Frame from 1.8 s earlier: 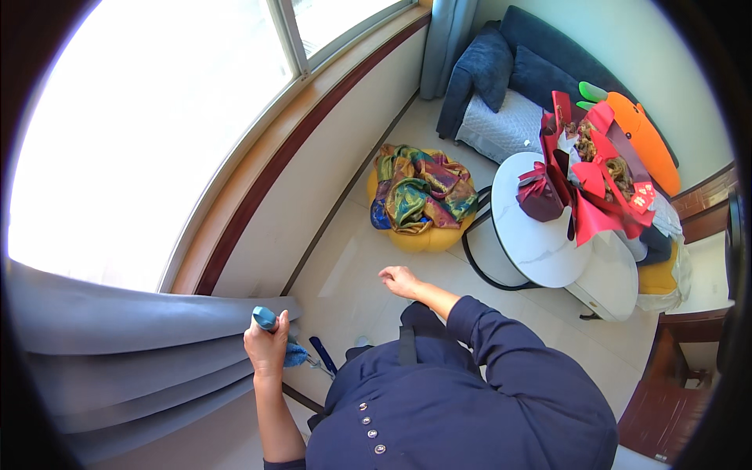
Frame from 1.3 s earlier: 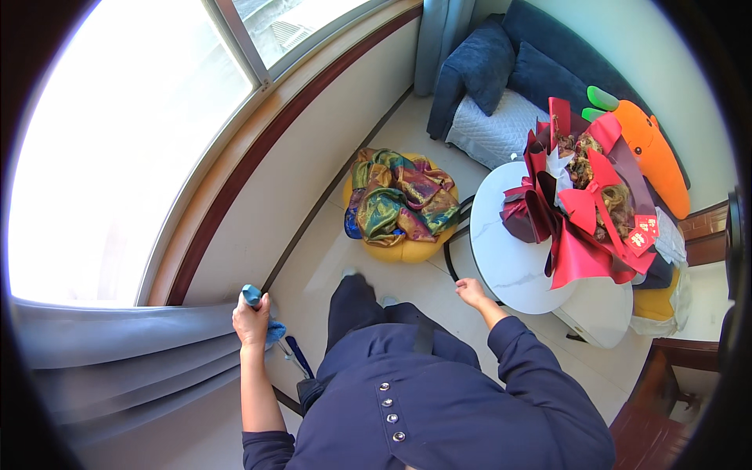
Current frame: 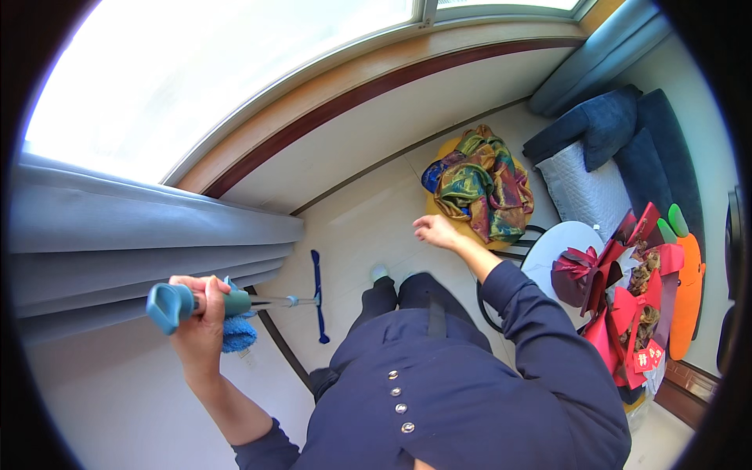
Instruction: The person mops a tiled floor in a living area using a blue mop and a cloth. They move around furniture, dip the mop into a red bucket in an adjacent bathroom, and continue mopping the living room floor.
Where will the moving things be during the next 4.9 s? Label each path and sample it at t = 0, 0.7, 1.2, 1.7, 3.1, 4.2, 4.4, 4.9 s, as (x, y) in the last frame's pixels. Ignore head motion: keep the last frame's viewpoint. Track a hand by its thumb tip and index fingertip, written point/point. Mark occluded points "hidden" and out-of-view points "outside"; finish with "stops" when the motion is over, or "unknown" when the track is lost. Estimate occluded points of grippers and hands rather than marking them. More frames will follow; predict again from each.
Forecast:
blue mop with teal handle: (256, 302) (351, 128) (383, 86) (430, 77) (474, 50) (436, 57) (366, 56) (286, 55)
blue cloth: (237, 334) (320, 152) (373, 80) (429, 63) (471, 54) (434, 56) (408, 55) (319, 58)
blue-gray curtain: (597, 61) (597, 61) (597, 61) (597, 61) (609, 30) hidden hidden hidden
left hand: (218, 280)/(214, 288) (324, 122)/(319, 120) (391, 57)/(378, 61) (454, 49)/(440, 49) (481, 55)/(473, 50) (452, 47)/(442, 45) (380, 57)/(360, 57) (210, 121)/(202, 130)
right hand: (419, 234)/(415, 228) (466, 151)/(461, 148) (523, 71)/(519, 68) (584, 24)/(588, 23) (610, 2)/(620, 2) unknown

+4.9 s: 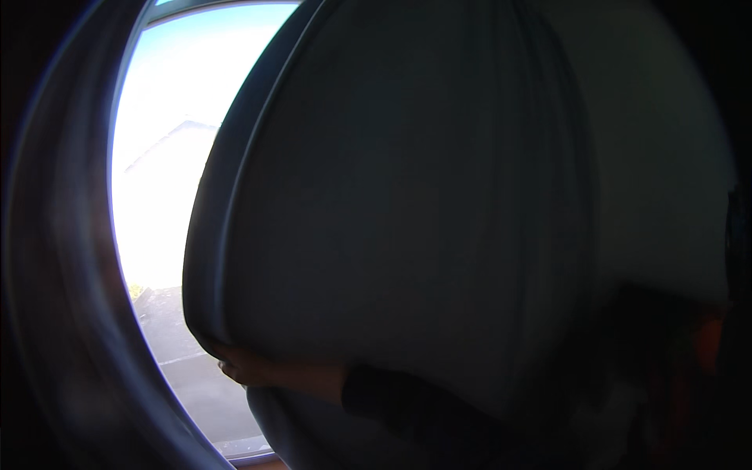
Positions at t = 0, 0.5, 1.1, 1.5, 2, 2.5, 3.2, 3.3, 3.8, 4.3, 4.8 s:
blue mop with teal handle: outside (303, 469) (300, 469) outside (297, 458) (255, 438) outside outside outside outside hidden
blue cloth: outside outside outside outside outside (269, 451) (368, 440) (384, 464) outside outside hidden
blue-gray curtain: (382, 223) (445, 266) (495, 322) (476, 332) (485, 377) stops
left hand: outside (292, 454)/(289, 457) (264, 458)/(264, 462) outside (252, 446)/(250, 452) (273, 433)/(265, 436) (392, 453)/(382, 449) (397, 458)/(387, 454) outside outside unknown
right hand: (214, 360)/(200, 334) (377, 320)/(385, 297) (410, 310)/(414, 314) (396, 344)/(409, 346) (336, 369)/(335, 368) outside outside outside outside outside unknown

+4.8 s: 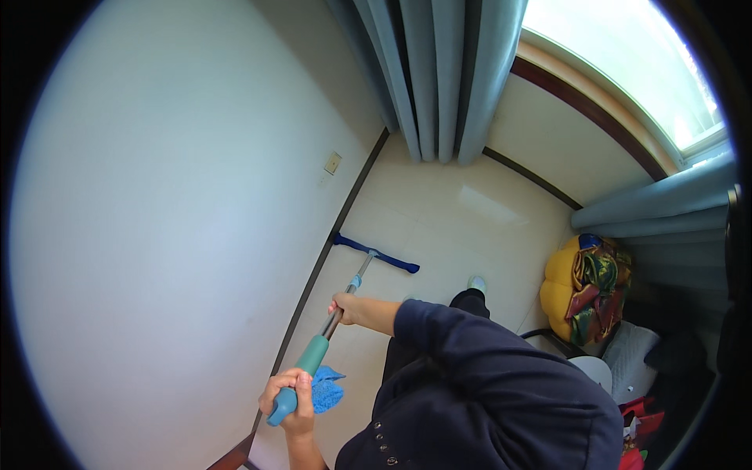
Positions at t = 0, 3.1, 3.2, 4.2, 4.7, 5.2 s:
blue mop with teal handle: (333, 323) hidden hidden (522, 36) (493, 99) (476, 105)
blue cloth: (325, 390) hidden hidden (528, 47) (531, 98) (494, 103)
blue-gray curtain: (437, 73) hidden hidden (566, 34) stops
left hand: (306, 377)/(299, 387) (517, 107)/(505, 109) (517, 102)/(506, 103) (519, 33)/(515, 34) (518, 89)/(514, 87) (488, 95)/(483, 95)

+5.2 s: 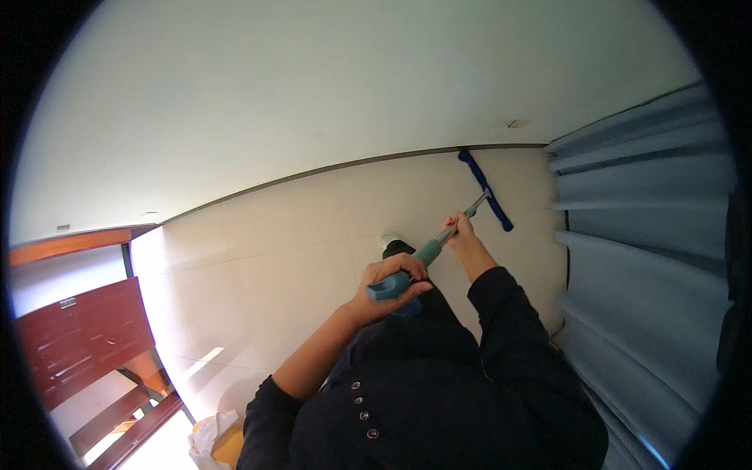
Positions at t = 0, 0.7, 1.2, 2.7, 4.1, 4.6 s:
blue mop with teal handle: (445, 235) (246, 279) (165, 298) (165, 272) (147, 298) (137, 305)
blue cloth: (407, 307) (190, 332) (149, 343) (118, 310) (99, 321) (99, 334)
left hand: (424, 286)/(418, 278) (191, 322)/(186, 327) (148, 337)/(144, 339) (109, 299)/(111, 299) (100, 320)/(100, 317) (95, 331)/(96, 327)
right hand: (455, 213)/(457, 218) (288, 252)/(281, 255) (180, 281)/(181, 283) (169, 257)/(187, 259) (167, 271)/(167, 271) (146, 275)/(156, 277)

